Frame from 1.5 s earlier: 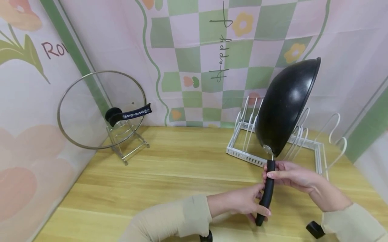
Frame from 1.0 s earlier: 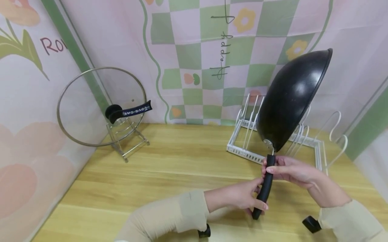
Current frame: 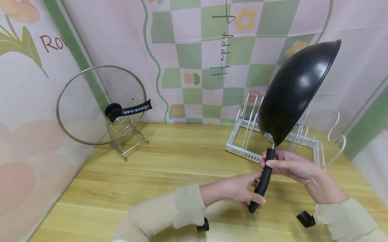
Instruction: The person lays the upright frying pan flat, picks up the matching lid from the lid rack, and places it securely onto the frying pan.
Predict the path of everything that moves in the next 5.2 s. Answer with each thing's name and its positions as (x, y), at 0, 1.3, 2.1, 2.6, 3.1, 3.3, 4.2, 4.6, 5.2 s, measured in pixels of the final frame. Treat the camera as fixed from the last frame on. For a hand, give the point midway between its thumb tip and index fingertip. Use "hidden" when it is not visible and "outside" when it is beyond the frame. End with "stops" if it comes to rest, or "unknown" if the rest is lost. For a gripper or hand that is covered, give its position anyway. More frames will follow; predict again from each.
black frying pan: (293, 97) (298, 84) (294, 74) (287, 68) (279, 65) (275, 64) (258, 64) (253, 64) (240, 64)
left hand: (275, 190) (275, 182) (271, 179) (269, 178) (268, 179) (268, 177) (266, 180) (268, 179) (265, 181)
right hand: (273, 162) (273, 155) (269, 150) (266, 148) (264, 147) (263, 146) (258, 144) (257, 145) (251, 145)

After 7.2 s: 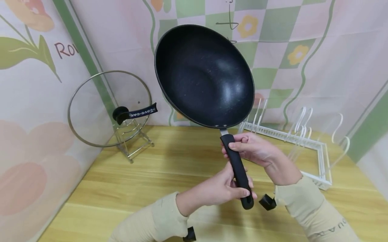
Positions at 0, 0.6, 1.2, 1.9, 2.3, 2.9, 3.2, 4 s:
black frying pan: (207, 82) (200, 90) (197, 97) (196, 104) (196, 109) (197, 115) (197, 117) (197, 123)
left hand: (258, 178) (257, 180) (258, 184) (260, 187) (261, 190) (263, 195) (263, 197) (262, 198)
right hand: (235, 148) (232, 150) (231, 153) (232, 157) (232, 160) (233, 163) (232, 165) (232, 168)

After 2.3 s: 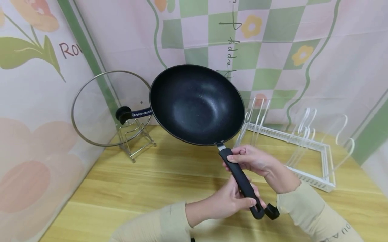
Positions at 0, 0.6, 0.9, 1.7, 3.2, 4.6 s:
black frying pan: (199, 110) (199, 115) (199, 118) (199, 124) (195, 130) (194, 133)
left hand: (263, 191) (266, 196) (266, 198) (265, 199) (259, 199) (249, 199)
right hand: (235, 161) (235, 164) (234, 165) (234, 169) (229, 171) (225, 175)

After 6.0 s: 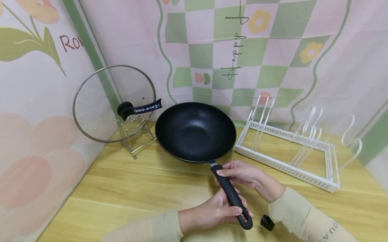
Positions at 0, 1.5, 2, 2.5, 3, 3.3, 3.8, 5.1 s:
left hand: (250, 202) (251, 202) (251, 202) (252, 200) (253, 198) (254, 196) (251, 188) (252, 190)

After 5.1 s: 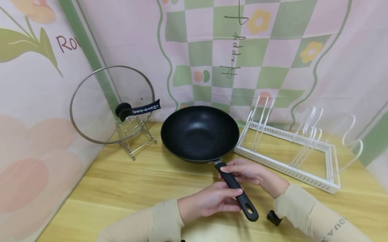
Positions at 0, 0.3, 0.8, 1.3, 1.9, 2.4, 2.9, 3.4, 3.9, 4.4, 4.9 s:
left hand: (251, 192) (246, 188) (234, 185) (227, 178) (213, 162) (189, 145) (170, 138) (152, 133) (139, 129) (135, 127) (134, 126)
right hand: (229, 172) (229, 173) (231, 174) (232, 173) (231, 173) (231, 169) (229, 159) (221, 152) (205, 146) (191, 140) (181, 137)

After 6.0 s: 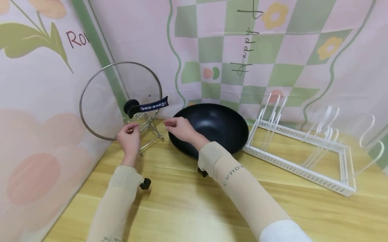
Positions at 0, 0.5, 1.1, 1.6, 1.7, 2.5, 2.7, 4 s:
right hand: (173, 125) (167, 126) (158, 121) (156, 121) (156, 121) (157, 121) stops

